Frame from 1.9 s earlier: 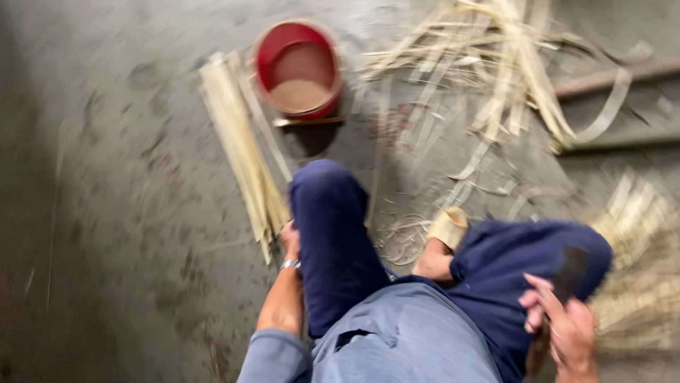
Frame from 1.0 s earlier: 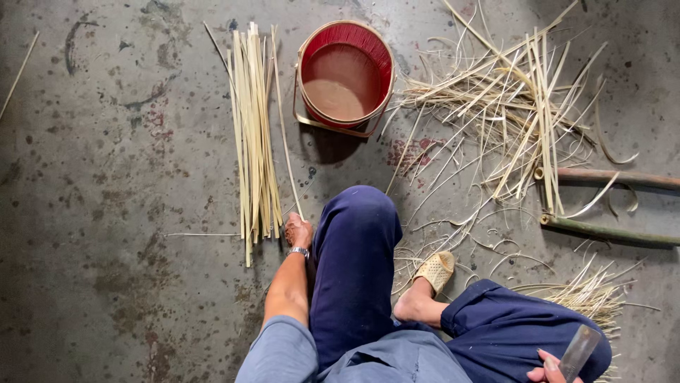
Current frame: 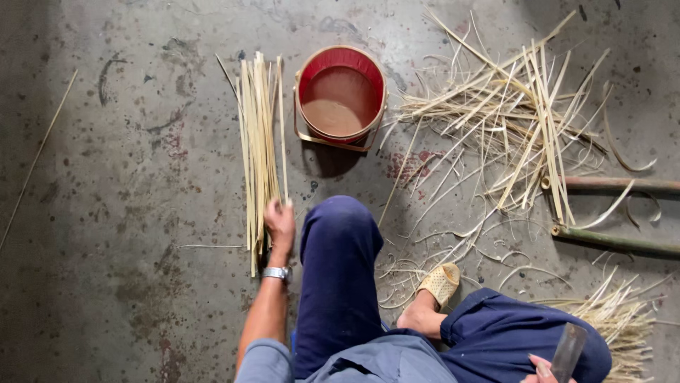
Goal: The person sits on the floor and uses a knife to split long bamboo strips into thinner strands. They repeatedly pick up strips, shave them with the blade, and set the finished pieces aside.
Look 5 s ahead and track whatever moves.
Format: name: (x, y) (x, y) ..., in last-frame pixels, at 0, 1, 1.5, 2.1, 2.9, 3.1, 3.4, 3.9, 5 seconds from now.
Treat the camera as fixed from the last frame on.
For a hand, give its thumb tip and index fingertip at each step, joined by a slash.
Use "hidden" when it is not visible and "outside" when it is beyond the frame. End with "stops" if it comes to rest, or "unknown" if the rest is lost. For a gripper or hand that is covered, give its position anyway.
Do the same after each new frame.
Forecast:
knife with wooden handle: (564, 360) hidden hidden (516, 353) outside outside outside outside outside
long greenish bamboo strip: hidden hidden hidden (455, 164) (464, 258) (481, 275) (451, 268) (408, 174) outside
pale flat bamboo strip: (283, 132) (279, 109) stops
left hand: (293, 196)/(280, 191) (382, 202)/(379, 204) (385, 205)/(381, 204) (445, 197)/(446, 190) (430, 207)/(431, 191) (394, 172)/(415, 163) (333, 85)/(365, 87) (335, 53)/(342, 25) outside

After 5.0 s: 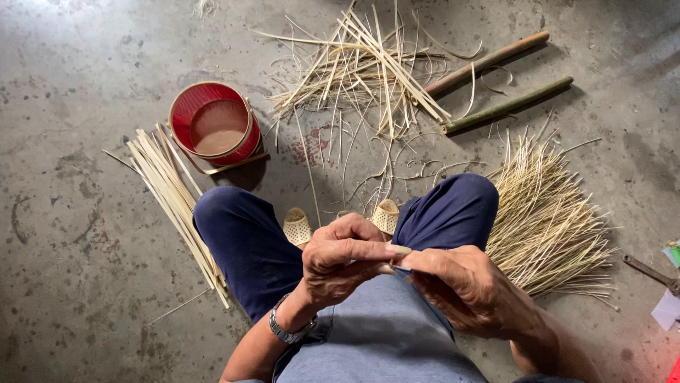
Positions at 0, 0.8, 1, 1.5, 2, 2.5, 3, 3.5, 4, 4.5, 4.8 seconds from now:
knife with wooden handle: (409, 271) (411, 286) (410, 289) (410, 292) (411, 316) (413, 304) (411, 318) (410, 305) (407, 293) (430, 268) (425, 264)
long greenish bamboo strip: (395, 249) (392, 262) (393, 264) (393, 266) (391, 283) (389, 275) (386, 283) (388, 281) (387, 274) (379, 257) (381, 256)
left hand: (392, 274)/(391, 251) (392, 288)/(392, 265) (393, 289)/(392, 265) (395, 292)/(397, 268) (394, 303)/(394, 283) (393, 296)/(394, 277) (388, 305)/(388, 285) (391, 298)/(390, 282) (392, 294)/(391, 276) (381, 270)/(384, 236) (382, 262)/(383, 242)
right hand: (411, 283)/(404, 260) (413, 296)/(398, 275) (412, 297)/(398, 273) (415, 299)/(400, 278) (409, 307)/(401, 288) (413, 307)/(402, 283) (414, 311)/(398, 282) (413, 305)/(393, 278) (420, 300)/(411, 286) (416, 280)/(414, 260) (413, 278)/(409, 260)

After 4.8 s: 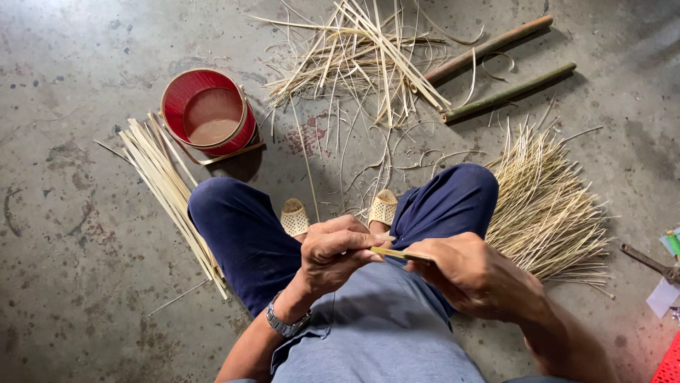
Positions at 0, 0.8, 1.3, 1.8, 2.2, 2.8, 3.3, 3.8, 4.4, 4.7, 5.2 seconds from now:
knife with wooden handle: (425, 259) (439, 253) (418, 250) (435, 246) (422, 246) (433, 242) (404, 249) (411, 252) (418, 242) (405, 247) (402, 246)
long greenish bamboo strip: (380, 251) (381, 249) (381, 244) (389, 244) (398, 244) (403, 242) (413, 246) (422, 248) (439, 237) (450, 238) (467, 232)
left hand: (382, 257)/(382, 237) (367, 253)/(366, 239) (377, 261)/(371, 222) (371, 250)/(369, 235) (380, 247)/(379, 238) (364, 252)/(361, 227) (381, 257)/(381, 232) (361, 261)/(356, 245) (356, 257)/(349, 231) (360, 257)/(356, 244) (361, 263)/(352, 228)
right hand: (413, 273)/(410, 255) (426, 264)/(424, 254) (412, 257)/(405, 245) (423, 251)/(420, 247) (407, 250)/(401, 243) (420, 249)/(422, 246) (393, 258)/(398, 254) (397, 259)/(399, 253) (408, 250)/(408, 247) (395, 256)/(397, 249) (397, 256)/(396, 250)

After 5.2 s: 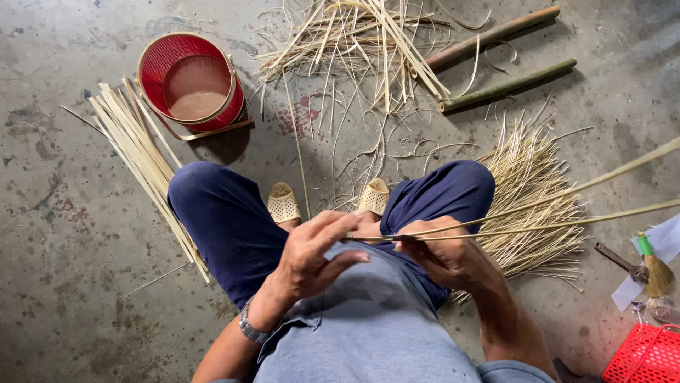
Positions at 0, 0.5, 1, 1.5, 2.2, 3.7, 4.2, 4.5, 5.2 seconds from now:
knife with wooden handle: (406, 238) (414, 235) (393, 236) (401, 232) (373, 238) (407, 206) (405, 206) (407, 211) (507, 205)
long greenish bamboo strip: (478, 232) (488, 228) (498, 222) (503, 226) (413, 213) (342, 101) (350, 168) (300, 109) (434, 174)
thin bamboo strand: hidden hidden hidden hidden hidden hidden (377, 127) (354, 132) (299, 145)
left hand: (364, 255)/(359, 218) (352, 245)/(352, 227) (375, 249)/(376, 223) (355, 246)/(353, 230) (368, 203)/(391, 195) (352, 125)/(358, 115) (344, 135)/(338, 118) (292, 76)/(309, 84) (400, 183)/(408, 166)
right hand: (400, 248)/(399, 242) (402, 246)/(401, 238) (386, 251)/(382, 243) (392, 244)/(395, 239) (378, 256)/(370, 245) (386, 196)/(379, 191) (384, 191)/(382, 191) (389, 217)/(391, 215) (515, 185)/(495, 160)

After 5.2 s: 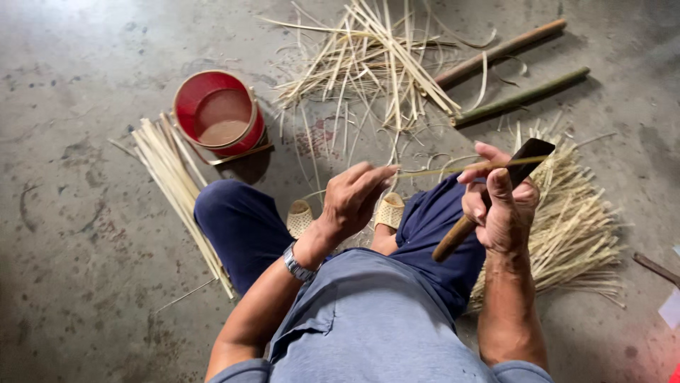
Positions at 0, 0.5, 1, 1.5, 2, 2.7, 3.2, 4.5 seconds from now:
knife with wooden handle: (494, 197) (516, 200) (474, 220) (417, 262) (405, 277) (405, 275) (406, 276) (407, 295)
long greenish bamboo strip: (420, 172) (386, 186) (357, 203) (396, 246) (392, 257) (391, 256) (392, 256) (385, 270)
left hand: (388, 182)/(394, 166) (376, 194)/(378, 170) (424, 220)/(431, 197) (399, 264)/(401, 243) (388, 278)/(387, 256) (386, 276)/(388, 255) (388, 278)/(388, 255) (383, 281)/(382, 269)
right hand: (498, 177)/(480, 156) (505, 179)/(489, 175) (456, 219)/(444, 214) (422, 272)/(413, 253) (410, 290)/(397, 269) (413, 289)/(398, 268) (413, 289)/(398, 267) (413, 295)/(400, 267)

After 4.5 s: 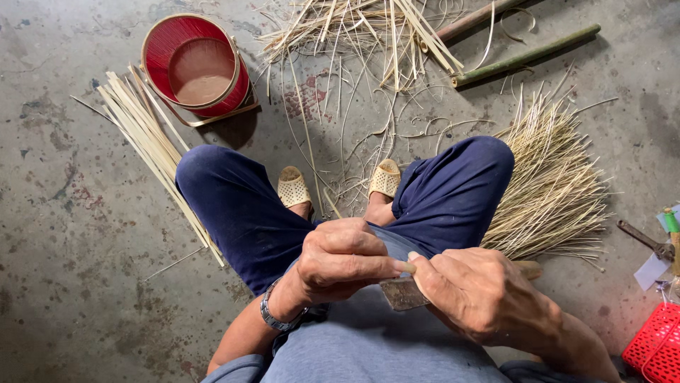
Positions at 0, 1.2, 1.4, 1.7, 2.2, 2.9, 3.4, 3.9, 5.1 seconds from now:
knife with wooden handle: (420, 290) (427, 254) (424, 253) (413, 251) (438, 253) (440, 247) (430, 246) (432, 247) (420, 241)
long greenish bamboo strip: (398, 265) (388, 244) (392, 243) (390, 241) (396, 242) (399, 235) (415, 242) (403, 242) (417, 241)
left hand: (397, 278)/(399, 268) (386, 253)/(386, 229) (387, 251)/(387, 236) (394, 251)/(395, 229) (388, 248)/(389, 233) (387, 238)/(391, 221) (403, 252)/(407, 226) (383, 244)/(378, 231) (394, 253)/(394, 226)
right hand: (426, 290)/(415, 262) (415, 269)/(417, 254) (411, 266)/(413, 253) (409, 264)/(408, 249) (426, 261)/(427, 251) (433, 257)/(426, 241) (424, 256)/(422, 247) (427, 257)/(417, 244) (420, 255)/(414, 241)

